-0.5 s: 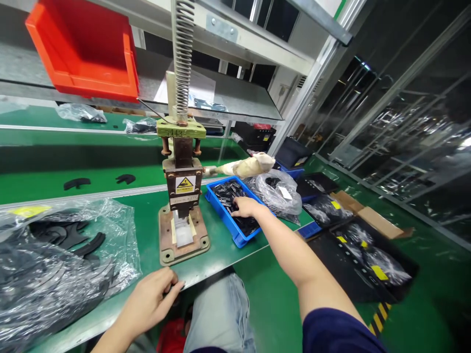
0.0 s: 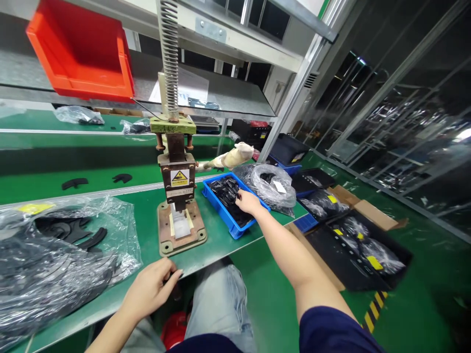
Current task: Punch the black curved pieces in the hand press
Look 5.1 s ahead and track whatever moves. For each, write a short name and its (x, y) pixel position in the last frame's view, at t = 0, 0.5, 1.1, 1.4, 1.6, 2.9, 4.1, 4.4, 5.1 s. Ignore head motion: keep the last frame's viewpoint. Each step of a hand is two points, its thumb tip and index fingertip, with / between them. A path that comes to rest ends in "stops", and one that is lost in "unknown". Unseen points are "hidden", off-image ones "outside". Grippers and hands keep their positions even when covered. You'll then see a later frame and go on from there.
tape-wrapped press lever: (232, 158) (232, 158) (232, 158) (232, 158) (232, 158) (221, 201) (218, 203) stops
small black plastic strip: (238, 196) (219, 224) (183, 266) (185, 266) (185, 265) (177, 215) hidden hidden hidden
flat black curved piece: hidden hidden hidden hidden hidden hidden (161, 214) (169, 211) (172, 215)
left hand: (180, 272)/(173, 278) (179, 264)/(179, 256) (175, 274)/(181, 266) (177, 277)/(184, 269) (179, 271)/(183, 269) (173, 218)/(178, 218) (167, 211)/(158, 219) (179, 212)/(168, 217) (177, 212)/(177, 214)
right hand: (233, 201)/(236, 197) (218, 223)/(214, 220) (188, 255)/(177, 264) (189, 255)/(177, 264) (188, 258)/(176, 262) (216, 209)/(219, 215) (214, 222)/(216, 225) (214, 224)/(216, 225) (214, 223)/(218, 221)

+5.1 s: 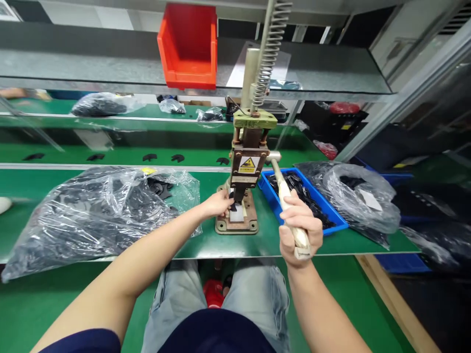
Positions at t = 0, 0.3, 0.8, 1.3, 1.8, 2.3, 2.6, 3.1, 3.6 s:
flat black curved piece: hidden hidden hidden hidden hidden (169, 209) (173, 205) (184, 200) (220, 196)
left hand: (234, 200)/(234, 202) (187, 195)/(186, 194) (168, 216)/(172, 206) (168, 220)/(176, 211) (180, 237)/(188, 219) (176, 206)/(173, 201) (171, 206)/(169, 203) (183, 199)/(182, 202) (226, 199)/(217, 200)

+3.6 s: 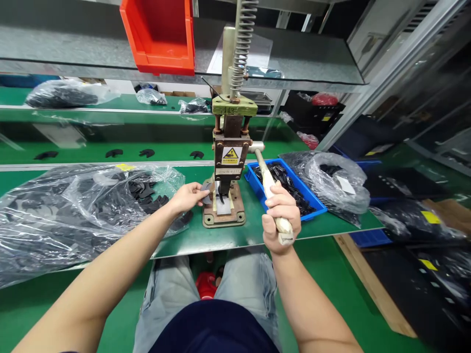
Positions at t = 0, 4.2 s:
flat black curved piece: (222, 196) (175, 272)
flat black curved piece: (206, 189) (166, 255)
left hand: (213, 192)/(204, 193) (168, 265)/(178, 260)
right hand: (264, 215)/(269, 215) (188, 258)/(187, 255)

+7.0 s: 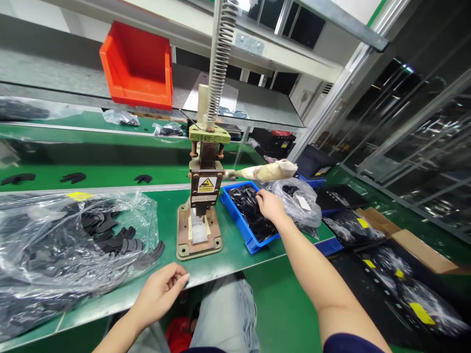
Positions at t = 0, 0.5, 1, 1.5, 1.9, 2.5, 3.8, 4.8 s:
tape-wrapped press lever: (266, 172) (266, 172) (266, 172) (266, 172) (266, 172) (266, 172) (242, 217) (243, 218)
small black plastic strip: hidden hidden hidden (232, 238) (191, 283) (189, 293) (195, 221) hidden
flat black curved piece: (154, 255) (154, 255) (154, 255) (154, 255) (154, 255) (154, 255) hidden (158, 246)
left hand: (187, 276)/(185, 282) (191, 274)/(187, 280) (190, 276)/(187, 281) (188, 277)/(188, 281) (184, 292)/(186, 280) (193, 299)/(184, 299) (188, 223)/(192, 221) (157, 252)/(154, 248)

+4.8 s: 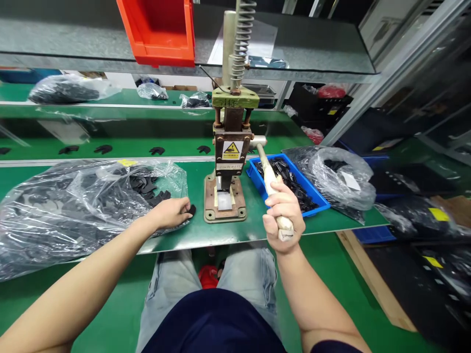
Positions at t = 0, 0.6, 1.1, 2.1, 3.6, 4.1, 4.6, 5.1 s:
flat black curved piece: (190, 210) (210, 194) (212, 186) (220, 190) stops
flat black curved piece: hidden hidden hidden hidden hidden (172, 207) (181, 210) (184, 209)
left hand: (189, 215)/(187, 211) (214, 192)/(200, 195) (218, 188)/(208, 188) (226, 191)/(221, 190) (165, 204)/(160, 195) (174, 215)/(171, 205) (182, 213)/(178, 207) (183, 214)/(177, 215)

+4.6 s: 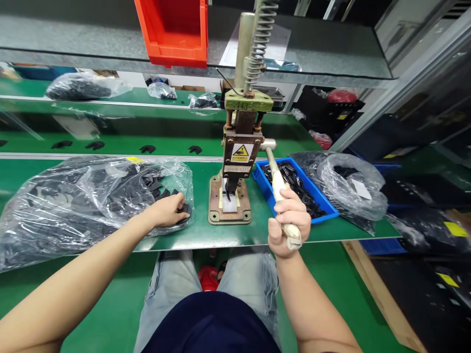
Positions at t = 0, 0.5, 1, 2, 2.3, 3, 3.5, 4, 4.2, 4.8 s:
tape-wrapped press lever: (281, 191) (281, 191) (281, 190) (280, 190) (280, 190) (290, 187) (327, 132) stops
small black plastic strip: hidden hidden hidden hidden hidden hidden (216, 206) (221, 215) (224, 216) (230, 221)
flat black curved piece: (227, 192) (227, 192) (227, 192) (227, 192) (227, 192) (227, 193) (214, 212) (223, 228) (221, 240) (228, 247)
flat black curved piece: (185, 210) (189, 209) (201, 200) (219, 189) (218, 187) (221, 193) (206, 207) (217, 214) (219, 218) (224, 222)
left hand: (187, 213)/(183, 207) (188, 214)/(182, 214) (197, 204)/(195, 201) (222, 191)/(217, 191) (223, 190)/(216, 191) (228, 189)/(220, 192) (211, 201)/(202, 208) (220, 221)/(207, 227) (225, 221)/(207, 229) (229, 224)/(210, 231)
right hand: (269, 218)/(279, 220) (270, 218)/(278, 219) (270, 218)/(279, 220) (270, 217)/(280, 220) (270, 217)/(281, 221) (282, 202)/(295, 198) (241, 207)/(243, 193) (222, 227)/(223, 227) (223, 230)/(225, 231) (229, 234)/(227, 231)

